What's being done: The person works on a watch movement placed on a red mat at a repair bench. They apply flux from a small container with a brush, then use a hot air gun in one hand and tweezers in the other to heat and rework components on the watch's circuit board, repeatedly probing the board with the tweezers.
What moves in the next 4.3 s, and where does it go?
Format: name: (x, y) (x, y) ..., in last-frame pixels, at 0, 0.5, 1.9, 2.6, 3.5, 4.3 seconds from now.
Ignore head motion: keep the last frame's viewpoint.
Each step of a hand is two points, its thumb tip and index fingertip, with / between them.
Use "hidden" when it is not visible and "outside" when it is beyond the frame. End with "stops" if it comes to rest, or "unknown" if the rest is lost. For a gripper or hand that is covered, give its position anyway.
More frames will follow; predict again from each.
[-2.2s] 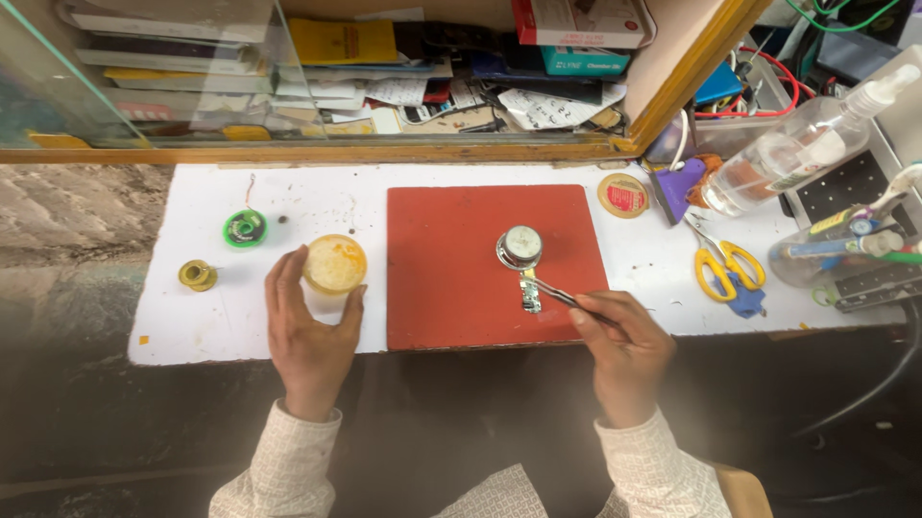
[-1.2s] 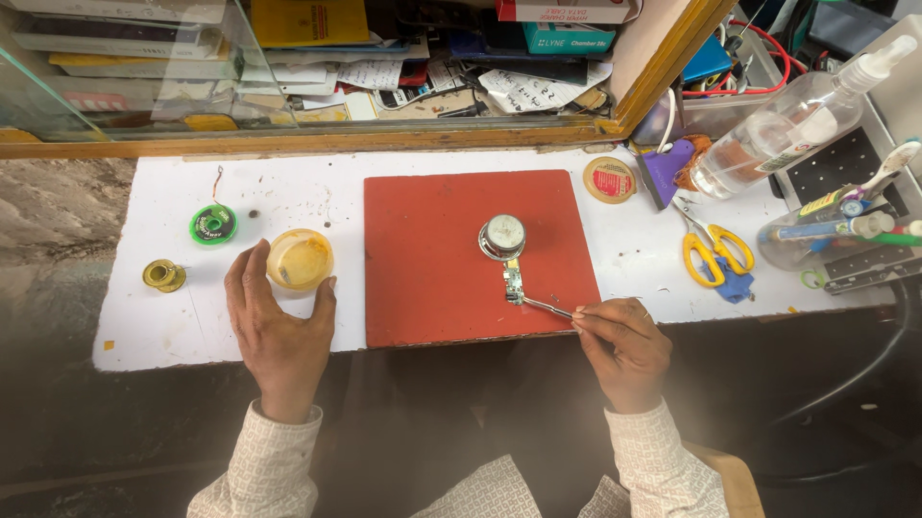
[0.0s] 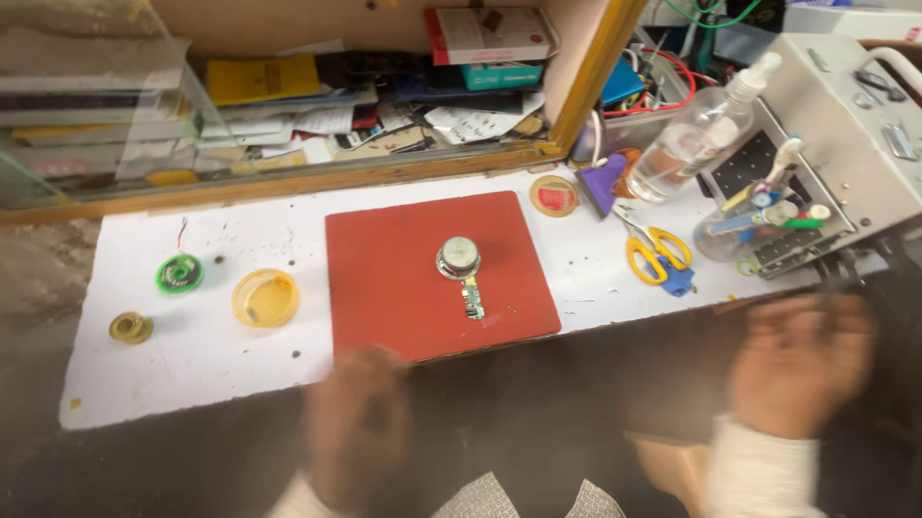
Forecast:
metal tweezers: (828, 295) hidden (667, 319) (902, 361) (577, 319) (552, 316)
black hot air gun: hidden hidden (443, 266) outside (406, 413) (444, 388)
left hand: (385, 378)/(384, 349) (585, 494)/(624, 479) (563, 413)/(631, 435) (121, 478)/(37, 423) outside/(371, 514) (377, 513)/(400, 439)
right hand: (796, 317)/(817, 305) outside (578, 375)/(565, 327) (914, 359)/(853, 325) (589, 330)/(575, 306) (559, 324)/(546, 301)

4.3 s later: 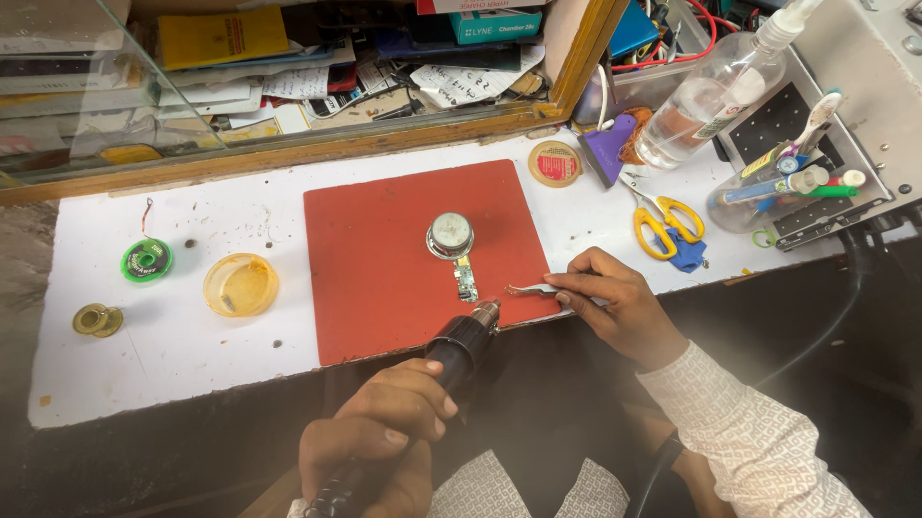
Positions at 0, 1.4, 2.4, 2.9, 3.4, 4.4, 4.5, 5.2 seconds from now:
metal tweezers: (552, 292) (549, 289) hidden hidden hidden (625, 255) (625, 258) (601, 277)
black hot air gun: (432, 381) (429, 383) (357, 367) (319, 358) (353, 300) (402, 319) (399, 315) (411, 315)

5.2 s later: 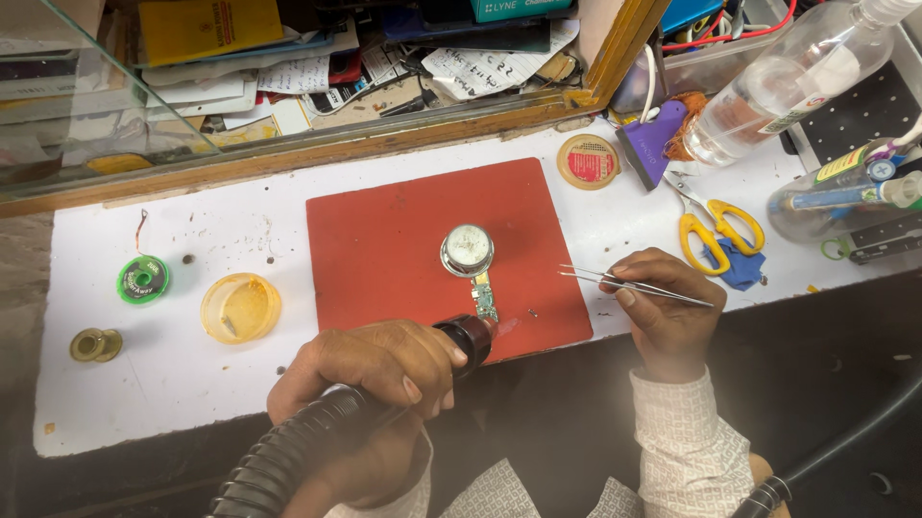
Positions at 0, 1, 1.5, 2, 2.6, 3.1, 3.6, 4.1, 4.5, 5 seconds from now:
metal tweezers: (637, 286) (653, 308) (622, 385) (631, 397) (619, 400) (619, 401) (618, 397) (617, 392) (605, 395) (606, 393)
black hot air gun: (421, 367) (415, 365) (411, 368) (407, 378) (410, 368) (408, 366) (407, 369) (410, 363) (407, 362) (393, 360)
left hand: (374, 403)/(399, 384) outside/(384, 384) (306, 466)/(371, 416) (405, 428)/(358, 424) (335, 450)/(365, 412) (319, 464)/(358, 406) (314, 462)/(356, 406) (302, 451)/(355, 401) (332, 386)/(328, 393) (363, 368)/(345, 392)
right hand: (614, 292)/(622, 270) (633, 310)/(644, 292) (607, 383)/(622, 364) (616, 394)/(629, 374) (602, 393)/(613, 376) (602, 393)/(616, 376) (603, 392)/(617, 374) (602, 386)/(616, 371) (589, 390)/(603, 371) (588, 391)/(604, 369)

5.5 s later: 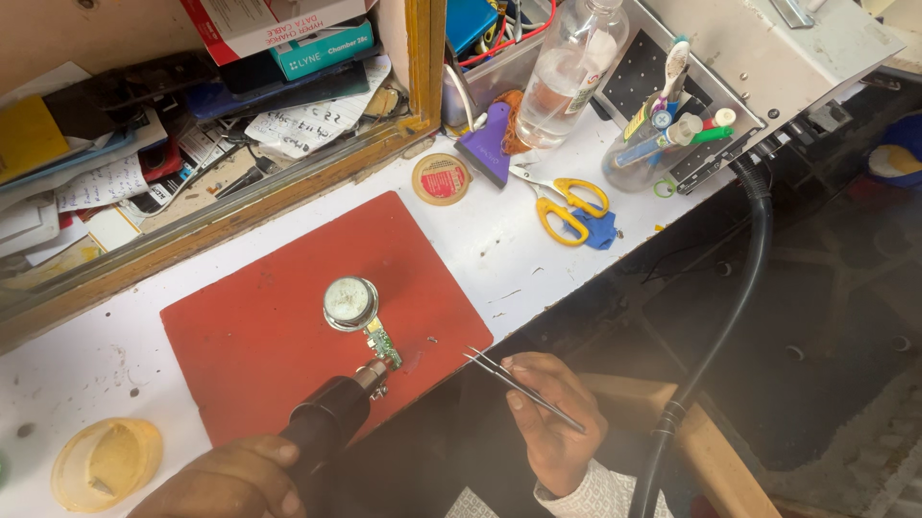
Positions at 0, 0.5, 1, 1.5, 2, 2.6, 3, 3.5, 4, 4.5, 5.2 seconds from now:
metal tweezers: (526, 390) (526, 390) (531, 391) (522, 395) (503, 381) (504, 376) (504, 375) (504, 376) (502, 379) (502, 385) (499, 389)
black hot air gun: (301, 440) (301, 440) (297, 449) (292, 456) stops
left hand: (285, 477)/(249, 509) (280, 486)/(244, 508) outside/(206, 516) outside/(229, 516) outside outside/(234, 515) outside/(233, 513) outside/(235, 514) outside/(236, 514) outside/(236, 516) outside/(235, 512)
right hand: (512, 393)/(517, 368) (510, 394)/(515, 369) (518, 393)/(523, 370) (507, 394)/(515, 374) (494, 379)/(499, 363) (496, 374)/(499, 359) (496, 375)/(499, 360) (496, 375)/(498, 364) (494, 380)/(497, 368) (492, 383)/(496, 370) (491, 385)/(492, 377)

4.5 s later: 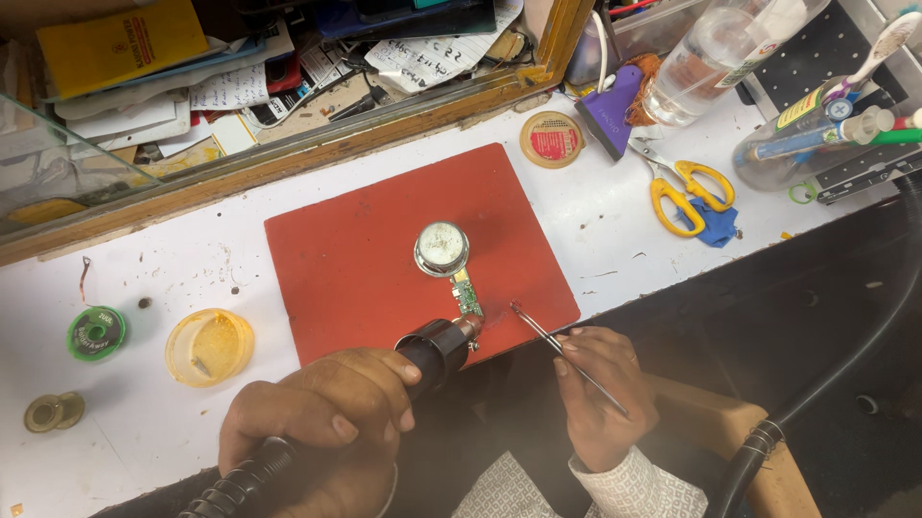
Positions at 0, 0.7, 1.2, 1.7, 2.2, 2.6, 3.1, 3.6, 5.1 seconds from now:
metal tweezers: (571, 361) (568, 364) (543, 372) (537, 375) (530, 377) (530, 374) stops
black hot air gun: (389, 384) (386, 380) (381, 382) (373, 396) (378, 401) stops
left hand: (284, 501)/(332, 423) (274, 498)/(331, 419) (275, 498)/(324, 427) (258, 504)/(302, 467) (254, 514)/(305, 480) (270, 511)/(311, 475) (273, 512)/(315, 476) (277, 514)/(320, 482) (281, 510)/(315, 476)
right hand: (560, 356)/(568, 345) (559, 359)/(564, 351) (534, 369)/(541, 360) (524, 368)/(530, 360) (518, 370)/(523, 362) (518, 367)/(523, 359) (520, 368)/(526, 359) (520, 369)/(525, 361) (517, 356)/(519, 353)

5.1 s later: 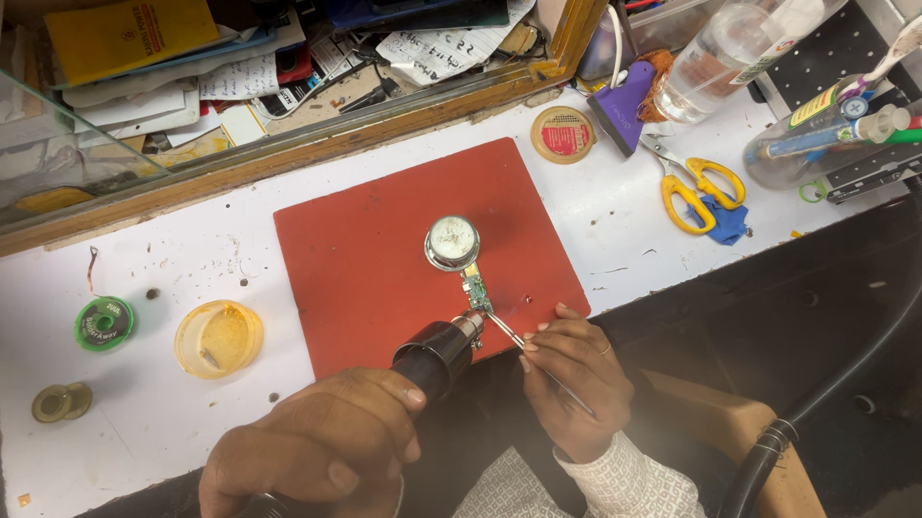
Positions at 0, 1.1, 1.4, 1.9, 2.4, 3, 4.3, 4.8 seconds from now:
metal tweezers: (542, 364) (540, 363) (547, 360) (552, 363) (550, 361) (550, 361) (560, 333) (567, 317)
left hand: (297, 505)/(330, 471) (300, 507)/(327, 469) (298, 505)/(331, 471) (307, 499)/(328, 469) (291, 506)/(329, 469) (292, 500)/(328, 464) (253, 501)/(287, 497) (217, 515)/(286, 491)
right hand: (525, 351)/(527, 348) (523, 351)/(527, 344) (531, 350)/(536, 343) (537, 352)/(540, 349) (533, 352)/(538, 348) (533, 351)/(536, 348) (546, 338)/(542, 325) (548, 327)/(550, 311)

